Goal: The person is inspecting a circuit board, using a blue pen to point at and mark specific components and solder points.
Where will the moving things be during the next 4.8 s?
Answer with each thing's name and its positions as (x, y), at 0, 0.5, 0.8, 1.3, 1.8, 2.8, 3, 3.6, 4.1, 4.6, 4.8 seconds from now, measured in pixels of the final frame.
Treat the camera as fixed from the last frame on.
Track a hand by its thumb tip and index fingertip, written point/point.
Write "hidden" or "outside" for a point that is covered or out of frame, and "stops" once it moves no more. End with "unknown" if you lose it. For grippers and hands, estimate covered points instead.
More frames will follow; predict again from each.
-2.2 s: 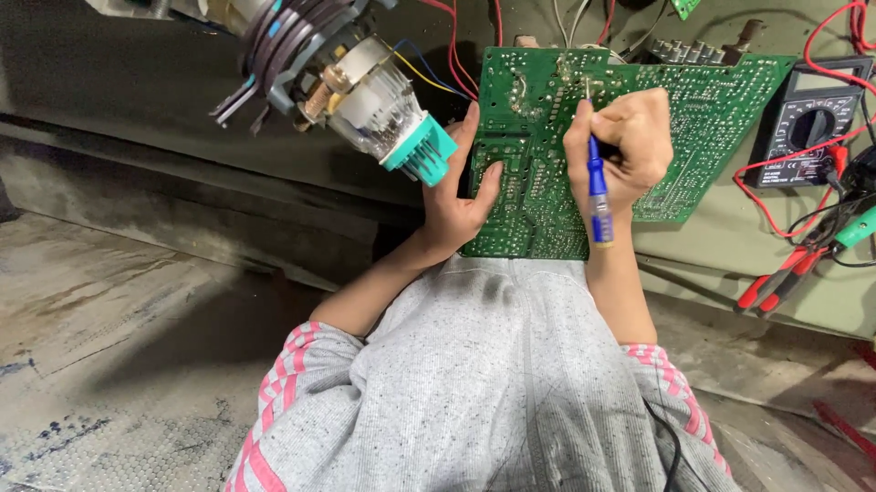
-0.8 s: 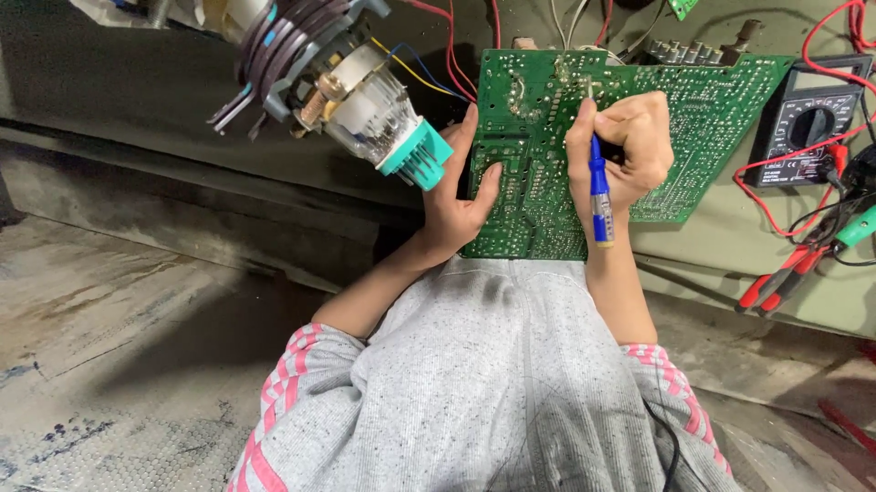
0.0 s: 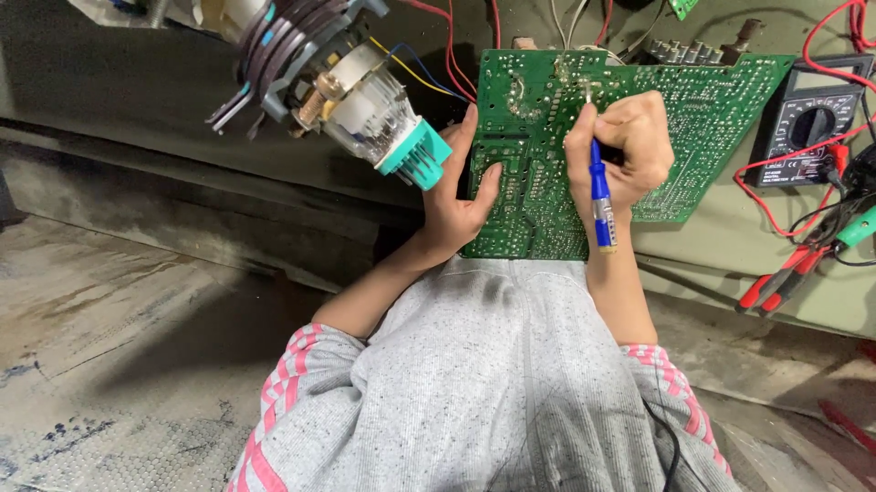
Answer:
blue pen-style tester screwdriver: (600, 182) (603, 176) (601, 176) (602, 176) (602, 178) (586, 196) (588, 192) (622, 187) (616, 188) (620, 195) (687, 205)
right hand: (591, 109)/(602, 146) (590, 101)/(606, 139) (590, 104)/(604, 142) (592, 104)/(605, 142) (593, 104)/(606, 142) (585, 118)/(583, 154) (585, 115)/(587, 151) (614, 116)/(619, 146) (611, 115)/(615, 147) (612, 122)/(615, 153) (674, 140)/(697, 164)

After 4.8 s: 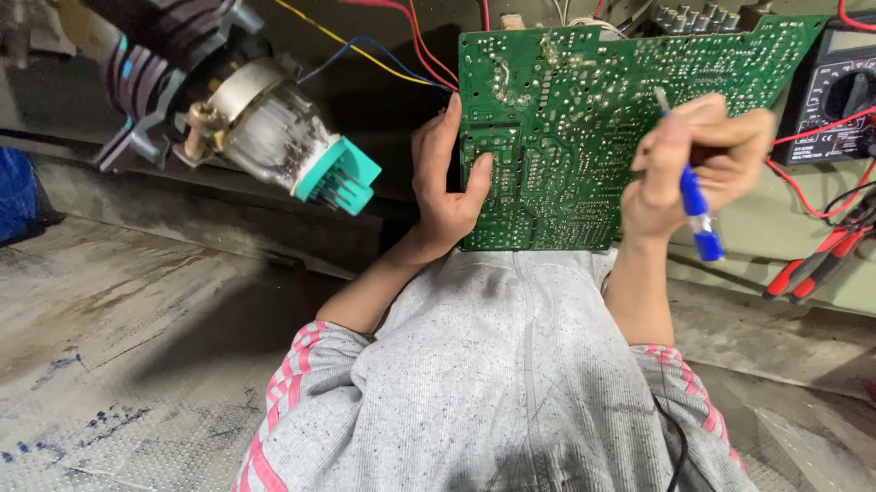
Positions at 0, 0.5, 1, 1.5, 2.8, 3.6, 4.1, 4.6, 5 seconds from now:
green circuit board: (602, 131) (591, 127) (569, 173) (642, 304) (617, 234) (596, 276) (596, 274) (611, 297) (615, 297)
blue pen-style tester screwdriver: (690, 189) (760, 211) (695, 201) (809, 402) (736, 291) (509, 327) (669, 353) (601, 364) (536, 402)
left hand: (488, 161)/(458, 103) (465, 152)/(440, 104) (469, 173)/(466, 142) (465, 283)/(483, 268) (482, 206)/(490, 193) (451, 234)/(470, 219) (460, 233)/(475, 204) (462, 256)/(476, 227) (470, 260)/(480, 232)
right hand: (673, 116)/(701, 143) (768, 135)/(781, 153) (710, 155)/(691, 158) (842, 342)/(808, 335) (760, 248)/(750, 237) (489, 271)/(492, 207) (701, 286)/(687, 230) (573, 350)/(563, 301) (508, 365)/(511, 311)

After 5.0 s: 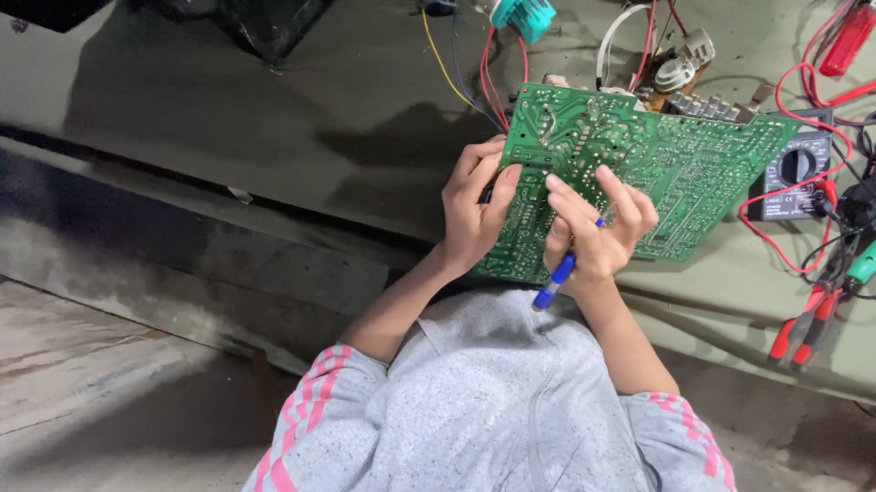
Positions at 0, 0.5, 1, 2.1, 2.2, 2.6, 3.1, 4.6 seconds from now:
blue pen-style tester screwdriver: (567, 265) (545, 251) (566, 254) (593, 258) (583, 246) (570, 235) (569, 227) (634, 189)
right hand: (549, 223)/(548, 192) (534, 208)/(541, 169) (545, 210)/(541, 177) (587, 192)/(594, 207) (581, 172)/(584, 196) (558, 172)/(562, 194) (552, 168)/(555, 187) (573, 184)/(577, 164)

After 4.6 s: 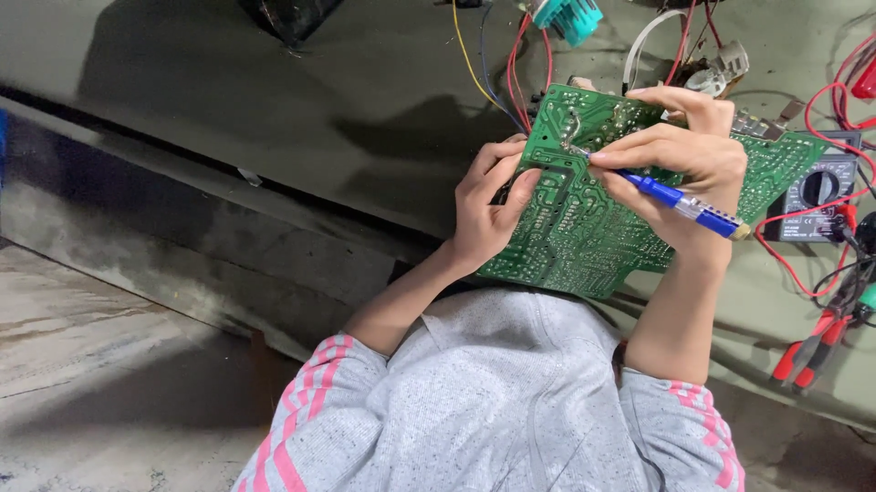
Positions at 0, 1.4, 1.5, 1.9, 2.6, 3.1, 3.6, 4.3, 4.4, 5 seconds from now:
blue pen-style tester screwdriver: (660, 191) (661, 194) (661, 193) (657, 193) (657, 194) (663, 196) (664, 197) (652, 206) (647, 204) (646, 202)
right hand: (595, 184)/(602, 163) (597, 185)/(604, 164) (596, 187)/(604, 162) (592, 184)/(600, 163) (591, 182)/(599, 161) (596, 184)/(610, 168) (599, 171)/(612, 171) (598, 169)/(612, 183) (591, 166)/(604, 177) (593, 162)/(606, 179)

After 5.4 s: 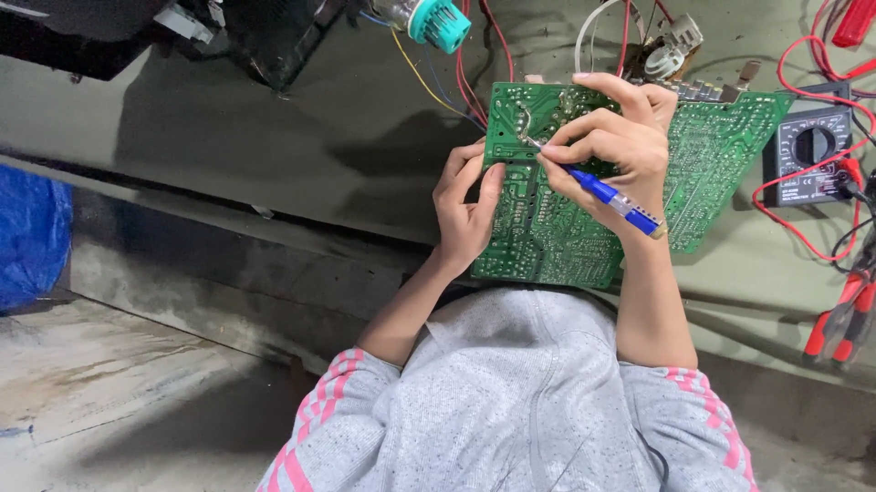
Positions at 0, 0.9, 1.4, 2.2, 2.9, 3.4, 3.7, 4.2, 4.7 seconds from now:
green circuit board: (606, 180) (610, 178) (609, 179) (605, 181) (597, 185) (583, 185) stops
left hand: (502, 171)/(504, 152) (502, 170)/(504, 151) (503, 169)/(504, 152) (500, 170)/(501, 151) (497, 174)/(495, 152) (496, 179)/(489, 156) stops
right hand: (541, 158)/(551, 170) (544, 154)/(561, 168) (540, 148)/(550, 155) (534, 153)/(544, 161) (534, 159)/(535, 153) (537, 159)/(551, 162) stops

